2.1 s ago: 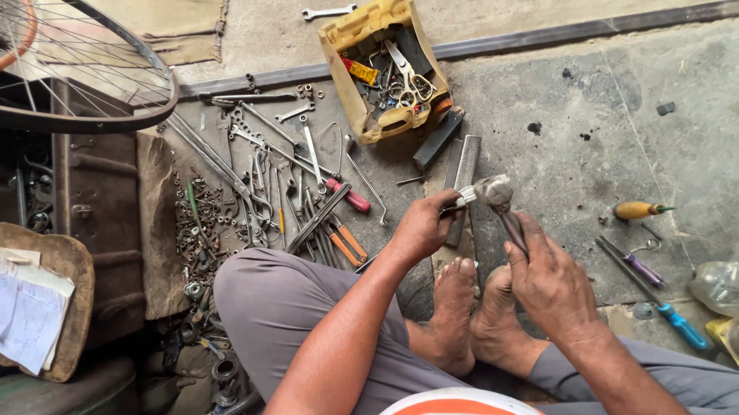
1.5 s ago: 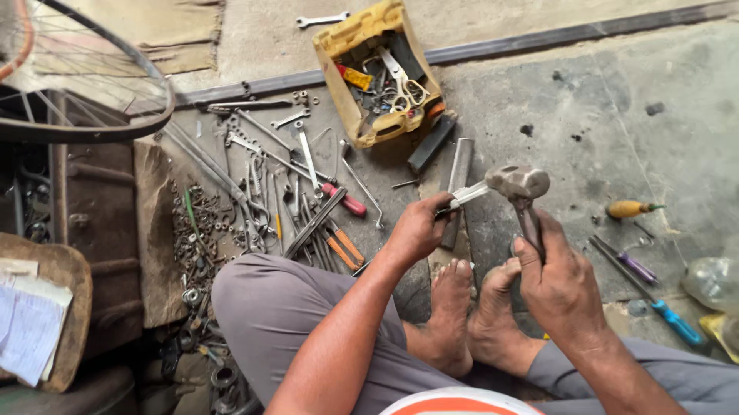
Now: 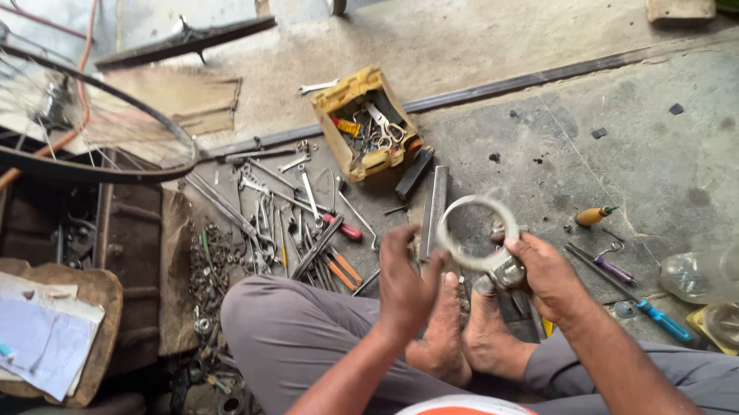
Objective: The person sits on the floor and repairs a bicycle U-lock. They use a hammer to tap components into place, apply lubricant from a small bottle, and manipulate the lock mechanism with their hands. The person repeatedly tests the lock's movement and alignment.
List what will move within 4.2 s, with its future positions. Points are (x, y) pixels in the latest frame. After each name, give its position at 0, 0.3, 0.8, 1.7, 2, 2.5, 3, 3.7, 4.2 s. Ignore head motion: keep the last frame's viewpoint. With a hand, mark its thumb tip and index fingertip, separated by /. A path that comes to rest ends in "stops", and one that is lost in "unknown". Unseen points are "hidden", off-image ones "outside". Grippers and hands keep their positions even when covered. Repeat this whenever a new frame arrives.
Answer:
silver ring-shaped bicycle lock: (482, 239) (489, 318) (493, 304) (460, 266) (487, 277) (478, 286) (483, 287) (453, 282) (461, 284)
left hand: (441, 247)/(423, 226) (481, 294)/(491, 246) (482, 303)/(491, 285) (433, 273)/(444, 232) (459, 281)/(479, 251) (442, 272)/(466, 272) (441, 265)/(467, 279) (393, 249)/(429, 240) (428, 265)/(441, 242)
right hand: (505, 240)/(492, 242) (486, 273)/(490, 264) (519, 283)/(518, 281) (496, 302)/(519, 259) (467, 313)/(499, 270) (494, 308)/(510, 258) (500, 307)/(514, 255) (499, 305)/(517, 249) (458, 304)/(461, 279)

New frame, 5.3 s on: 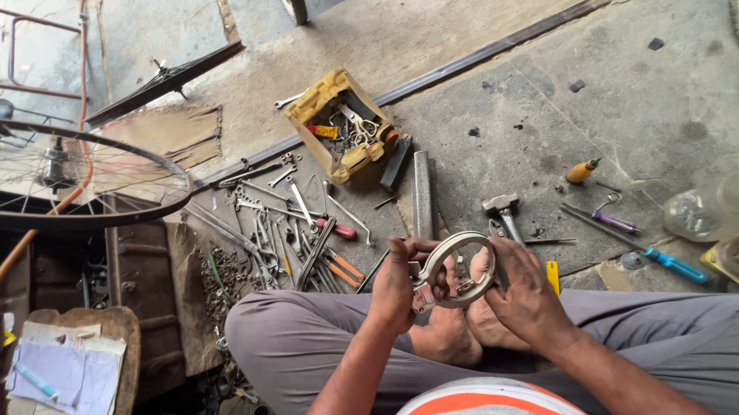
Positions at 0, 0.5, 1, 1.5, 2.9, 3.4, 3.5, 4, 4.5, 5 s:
silver ring-shaped bicycle lock: (454, 271) (453, 260) (447, 257) (441, 260) (459, 258) (448, 269) (446, 289) (440, 259) (446, 267) (436, 269)
left hand: (388, 239)/(441, 247) (407, 249)/(409, 259) (357, 240)/(412, 232) (356, 234)/(413, 232) (416, 260)/(445, 246) (396, 245)/(441, 231) (407, 250)/(452, 237) (373, 240)/(425, 230) (374, 236)/(433, 239) (364, 233)/(428, 239)
right hand: (479, 288)/(492, 237) (485, 277)/(489, 228) (477, 293)/(482, 236) (477, 292)/(480, 230) (441, 281)/(444, 265) (452, 282)/(446, 253) (450, 283)/(439, 262) (460, 289)/(492, 233) (458, 300)/(478, 251) (468, 296)/(474, 239)

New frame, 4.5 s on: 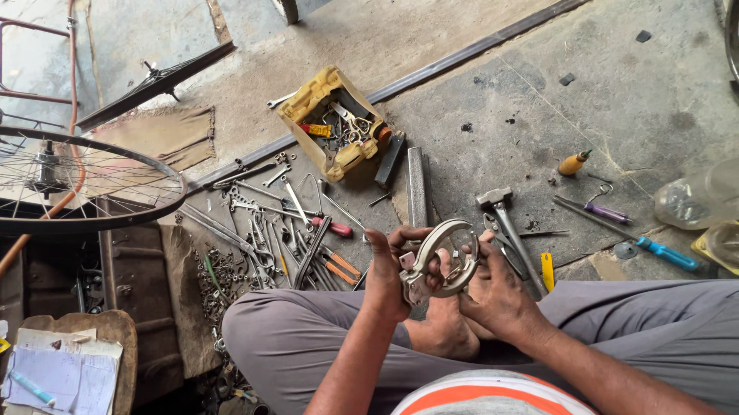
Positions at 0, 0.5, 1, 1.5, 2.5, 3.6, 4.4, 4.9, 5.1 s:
silver ring-shaped bicycle lock: (441, 262) (431, 264) (444, 258) (448, 282) (447, 294) (460, 265) (375, 255) (322, 145) (291, 81)
left hand: (367, 232)/(427, 234) (357, 230)/(422, 233) (408, 250)/(446, 244) (432, 248)/(468, 257) (401, 252)/(453, 279) (449, 269)/(452, 269) (342, 232)/(353, 213) unknown
right hand: (454, 294)/(473, 245) (464, 290)/(469, 233) (450, 284)/(438, 269) (471, 277)/(456, 265) (472, 280)/(473, 269) (454, 284)/(467, 279) (572, 220)/(551, 195) (545, 18)/outside (527, 10)/outside

